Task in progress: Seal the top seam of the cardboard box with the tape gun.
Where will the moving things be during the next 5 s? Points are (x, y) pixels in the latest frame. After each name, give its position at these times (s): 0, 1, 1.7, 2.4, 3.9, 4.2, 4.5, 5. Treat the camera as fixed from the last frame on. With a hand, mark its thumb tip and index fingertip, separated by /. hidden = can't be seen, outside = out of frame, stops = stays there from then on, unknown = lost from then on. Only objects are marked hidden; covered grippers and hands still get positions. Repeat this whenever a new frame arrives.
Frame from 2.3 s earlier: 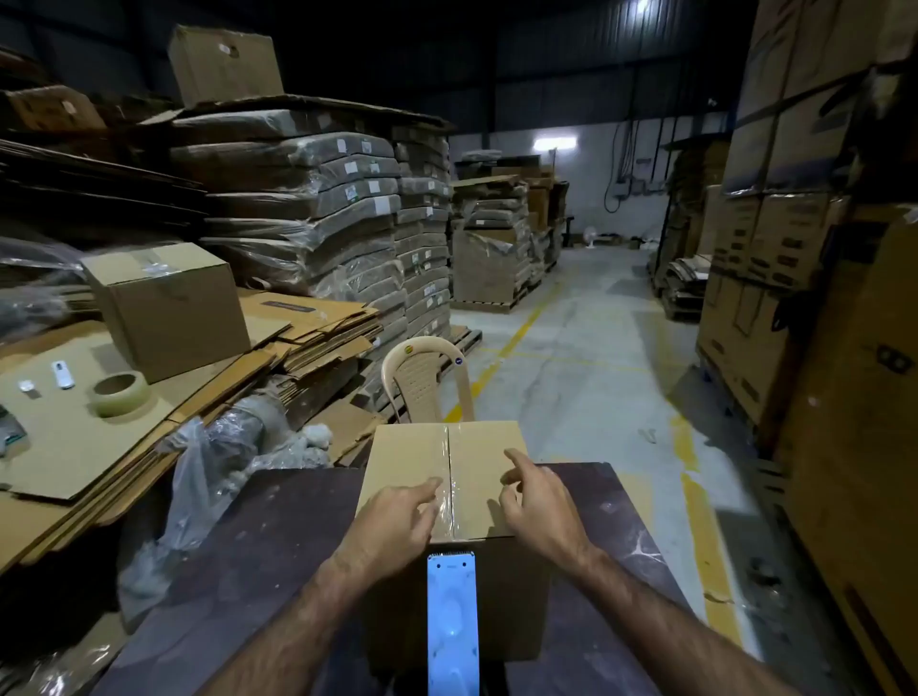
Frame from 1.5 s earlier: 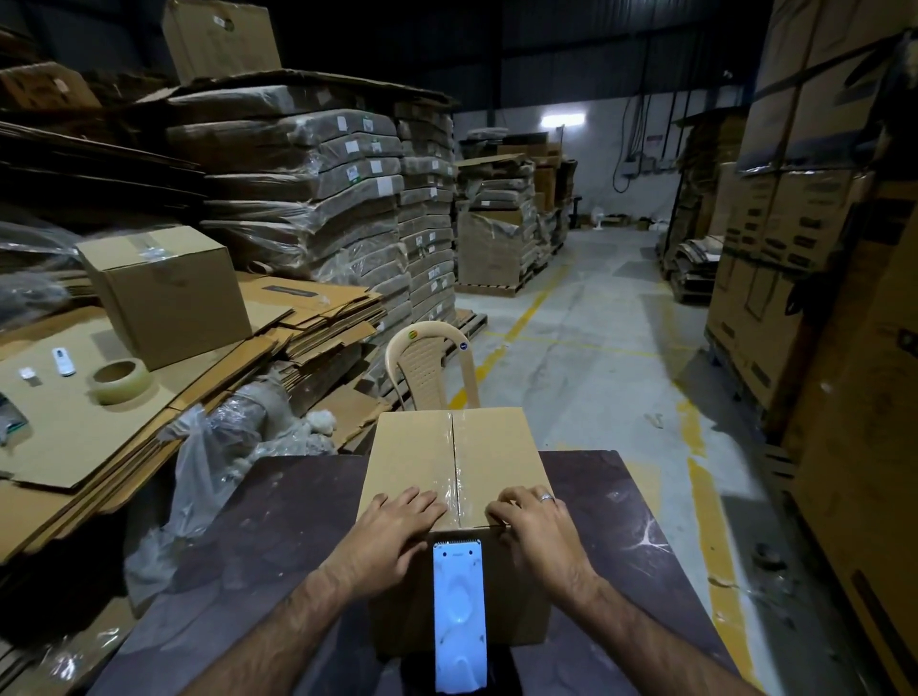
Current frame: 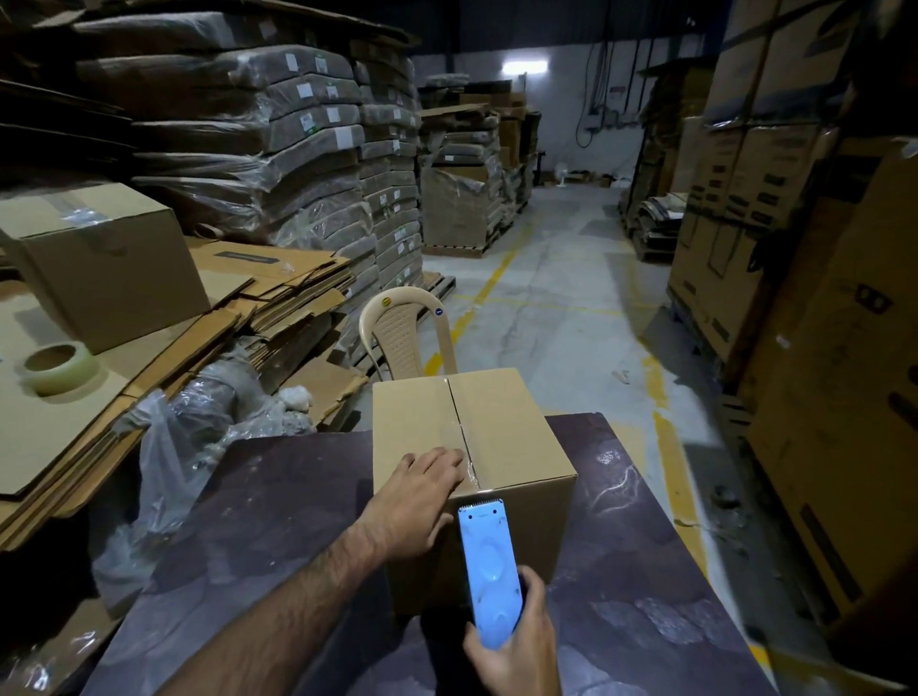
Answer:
blue tape gun with tape roll: (489, 571) (486, 574) (490, 599) (494, 621) (476, 541) (478, 547) (488, 654) (509, 649)
left hand: (454, 509)/(467, 458) (452, 520)/(484, 452) (448, 519)/(480, 448) stops
right hand: (466, 630)/(509, 571) (463, 637)/(512, 567) (476, 636)/(516, 547) (439, 656)/(492, 598) (443, 494)/(469, 496) (447, 503)/(474, 497) (482, 634)/(492, 642) (493, 603)/(519, 597)

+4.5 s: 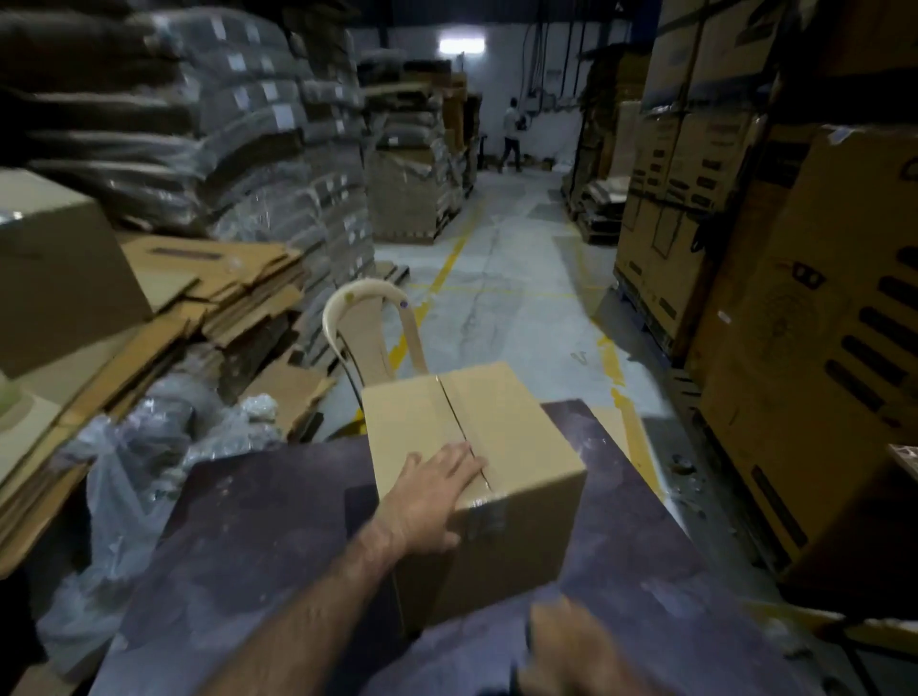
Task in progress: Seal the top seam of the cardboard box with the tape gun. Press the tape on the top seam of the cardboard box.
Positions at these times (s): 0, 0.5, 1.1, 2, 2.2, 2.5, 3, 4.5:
brown cardboard box: (472, 491) (468, 477) (470, 475) (470, 475) (470, 475) (470, 475) (471, 468) (464, 473)
blue tape gun with tape roll: (534, 657) (553, 653) (619, 586) (627, 594) (626, 606) (609, 614) stops
left hand: (458, 526)/(482, 446) (459, 520)/(480, 441) (599, 595)/(625, 580) (617, 625)/(640, 628) (617, 619)/(639, 619) (527, 500)/(532, 476) (479, 505)/(461, 423) (443, 514)/(434, 423)
right hand: (517, 633)/(530, 640) (525, 601)/(545, 590) (601, 609)/(633, 557) outside/(634, 627) (642, 665)/(637, 629) (615, 609)/(617, 552) (495, 508)/(490, 448) (465, 454)/(453, 435)

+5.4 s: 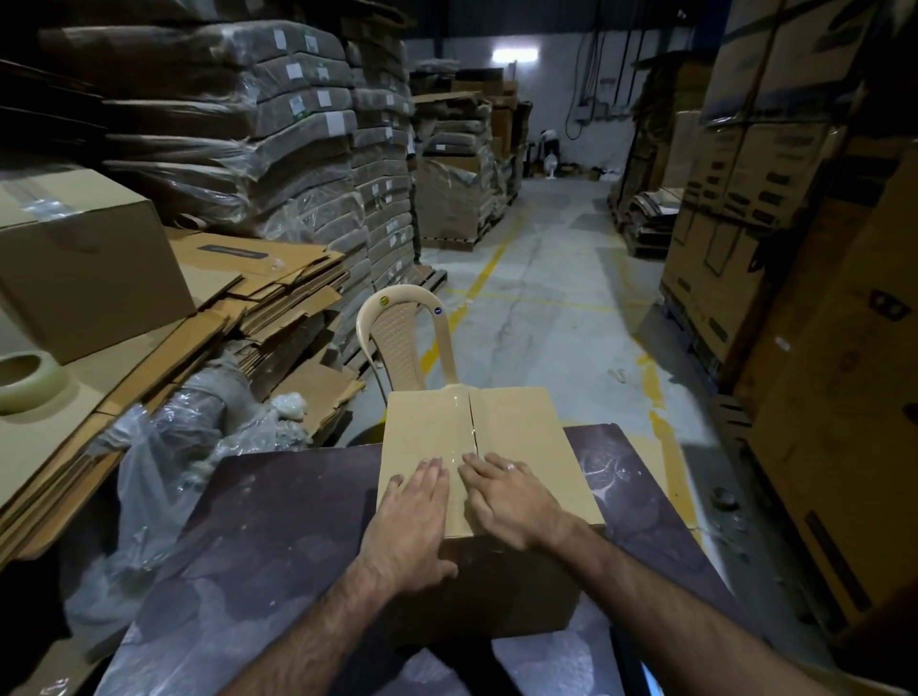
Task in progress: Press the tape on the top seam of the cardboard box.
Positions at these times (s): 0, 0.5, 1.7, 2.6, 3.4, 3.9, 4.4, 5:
left hand: (462, 554)/(449, 455) (460, 553)/(449, 454) (473, 546)/(491, 462) (478, 544)/(495, 458) (473, 539)/(495, 457) (472, 540)/(475, 451) (456, 544)/(468, 453) (464, 539)/(467, 454)
right hand: (470, 484)/(462, 462) (480, 521)/(463, 488) (512, 470)/(506, 451) (514, 469)/(504, 453) (517, 467)/(507, 465) (498, 492)/(484, 467) (484, 535)/(483, 485) (499, 569)/(485, 492)

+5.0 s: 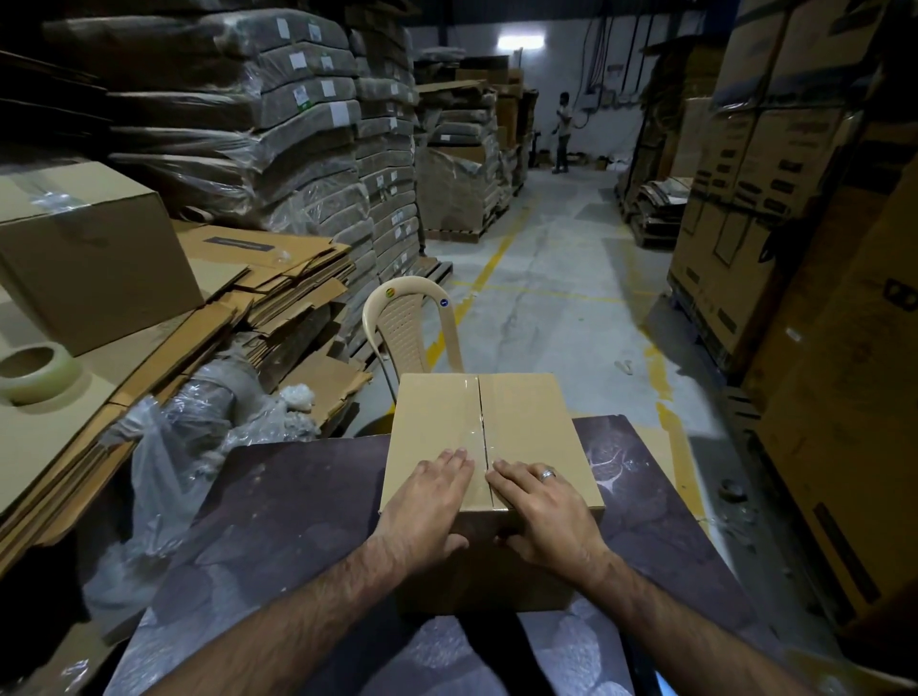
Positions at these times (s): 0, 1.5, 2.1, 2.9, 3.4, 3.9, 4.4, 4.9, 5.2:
left hand: (472, 529)/(475, 444) (472, 523)/(477, 448) (478, 518)/(479, 447) (476, 518)/(480, 445) (478, 515)/(480, 445) stops
right hand: (507, 558)/(492, 482) (495, 547)/(490, 487) (520, 549)/(491, 490) (519, 541)/(492, 490) (518, 542)/(493, 491) (510, 542)/(491, 480) stops

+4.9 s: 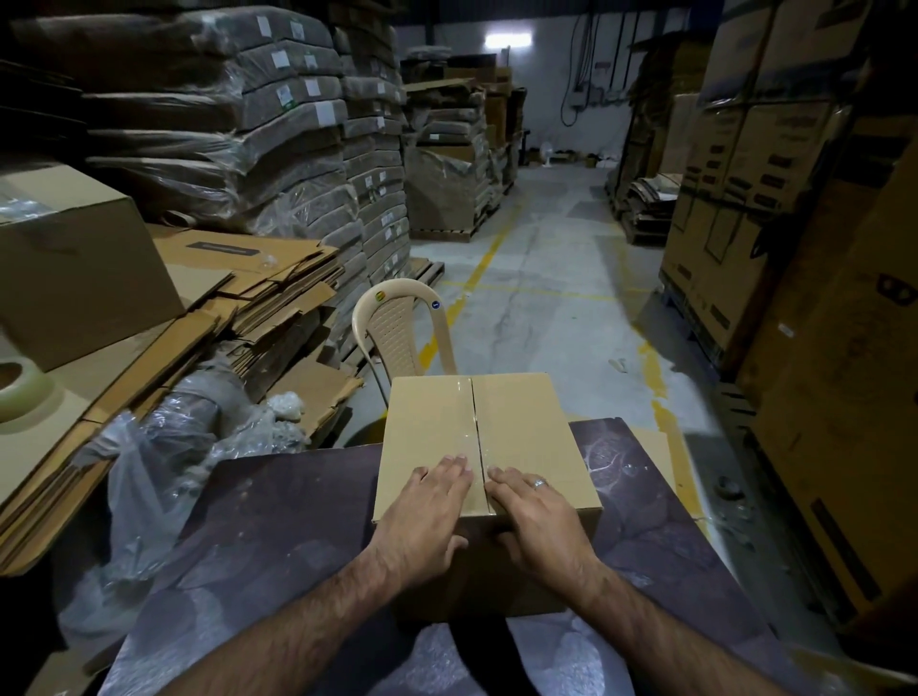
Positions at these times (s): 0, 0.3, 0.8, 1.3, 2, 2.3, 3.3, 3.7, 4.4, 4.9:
brown cardboard box: (483, 497) (483, 494) (482, 492) (481, 493) (481, 493) (480, 496) (484, 501) (474, 546) (464, 569) (464, 569)
blue tape gun with tape roll: (645, 686) (645, 686) (645, 686) (645, 686) (645, 686) (645, 686) (645, 686) (645, 686) (645, 686) outside
left hand: (471, 530)/(473, 454) (471, 528)/(470, 448) (474, 530)/(471, 450) (473, 530)/(469, 455) (463, 529)/(467, 452) (464, 527)/(470, 453) (438, 536)/(400, 467) (414, 609)/(366, 518) (470, 620)/(457, 562) outside/(653, 670)
right hand: (509, 569)/(491, 496) (507, 569)/(495, 490) (506, 545)/(499, 483) (503, 546)/(498, 483) (513, 552)/(499, 494) (500, 531)/(492, 484) (550, 524)/(576, 466) (547, 585)/(574, 519) (598, 597)/(606, 559) outside/(750, 688)

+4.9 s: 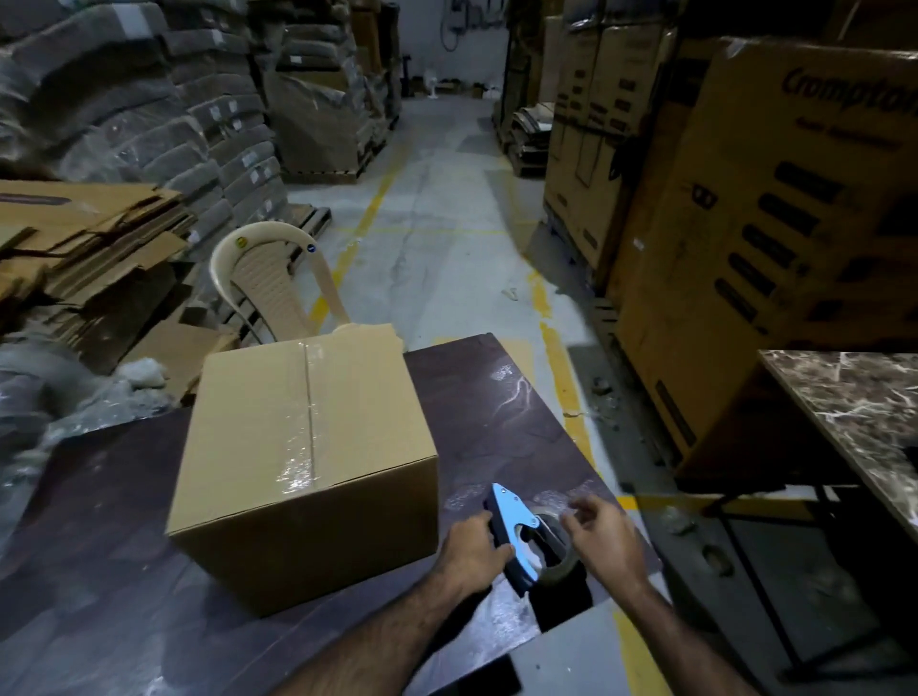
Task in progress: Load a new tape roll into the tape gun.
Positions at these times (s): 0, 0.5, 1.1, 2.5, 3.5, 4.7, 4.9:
blue tape gun with tape roll: (526, 540) (528, 537) (545, 477) (282, 419) (294, 428) (298, 436) (300, 437)
left hand: (511, 545)/(499, 518) (526, 547)/(511, 534) (546, 487)/(509, 468) (320, 480)/(246, 417) (253, 398)/(246, 368) (307, 344)/(313, 343) (306, 344)/(313, 344)
right hand: (559, 518)/(568, 511) (560, 557)/(571, 559) (590, 474)/(583, 448) (292, 366)/(302, 359) (304, 390)/(311, 383) (306, 444)/(317, 433) (304, 462)/(318, 433)

